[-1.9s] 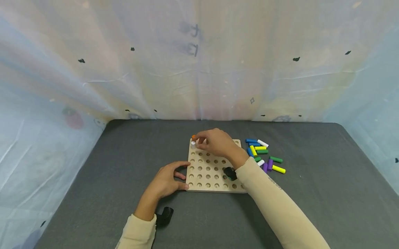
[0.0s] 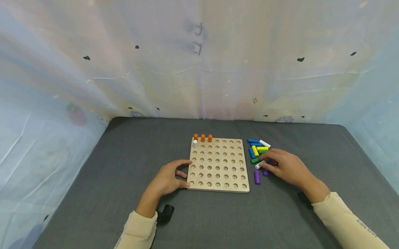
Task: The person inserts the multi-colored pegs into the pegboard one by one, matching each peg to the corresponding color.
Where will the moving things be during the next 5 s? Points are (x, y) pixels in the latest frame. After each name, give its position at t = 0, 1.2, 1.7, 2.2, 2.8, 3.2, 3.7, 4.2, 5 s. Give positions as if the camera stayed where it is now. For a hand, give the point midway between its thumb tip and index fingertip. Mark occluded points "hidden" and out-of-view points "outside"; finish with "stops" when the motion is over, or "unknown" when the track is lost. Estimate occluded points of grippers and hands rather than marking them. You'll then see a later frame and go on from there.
white peg: (260, 165) (258, 163) (257, 159) (257, 158) (257, 155) (251, 149) (233, 142) (214, 141) (203, 143)
right hand: (259, 165) (254, 166) (255, 162) (255, 160) (255, 157) (249, 150) (230, 144) (211, 143) (199, 143)

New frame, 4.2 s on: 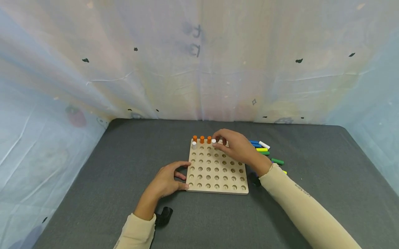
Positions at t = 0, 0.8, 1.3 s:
white peg: (213, 142) (202, 145) (202, 145)
right hand: (210, 144) (198, 144) (199, 146)

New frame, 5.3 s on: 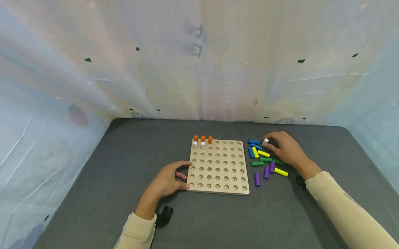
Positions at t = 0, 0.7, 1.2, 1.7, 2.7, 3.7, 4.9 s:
white peg: (265, 142) (261, 141) (254, 140) (241, 139) (213, 142) (211, 144) (210, 145)
right hand: (262, 143) (259, 142) (251, 140) (238, 140) (209, 142) (207, 145) (246, 163)

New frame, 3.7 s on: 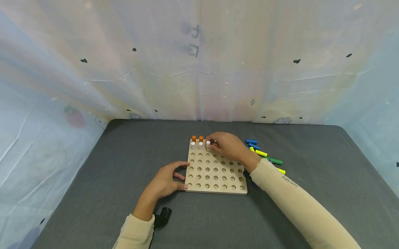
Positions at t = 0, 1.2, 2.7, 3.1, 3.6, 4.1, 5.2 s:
right hand: (204, 145) (244, 163) (274, 170) (273, 170) (272, 173) (273, 172) (275, 167)

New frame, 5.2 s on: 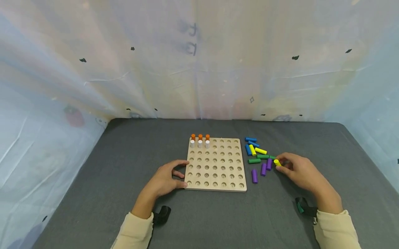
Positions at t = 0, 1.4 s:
yellow peg: (277, 163) (235, 151)
right hand: (274, 165) (232, 154)

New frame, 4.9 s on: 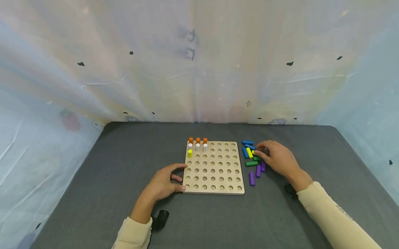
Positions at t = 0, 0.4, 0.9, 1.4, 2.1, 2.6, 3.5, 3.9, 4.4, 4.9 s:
yellow peg: (256, 152) (258, 152) (257, 153) (258, 153) (258, 148) (258, 148) (256, 147) (244, 148) (214, 147) (199, 150)
right hand: (254, 151) (255, 154) (254, 155) (254, 154) (255, 149) (254, 150) (253, 149) (241, 150) (210, 149) (195, 152)

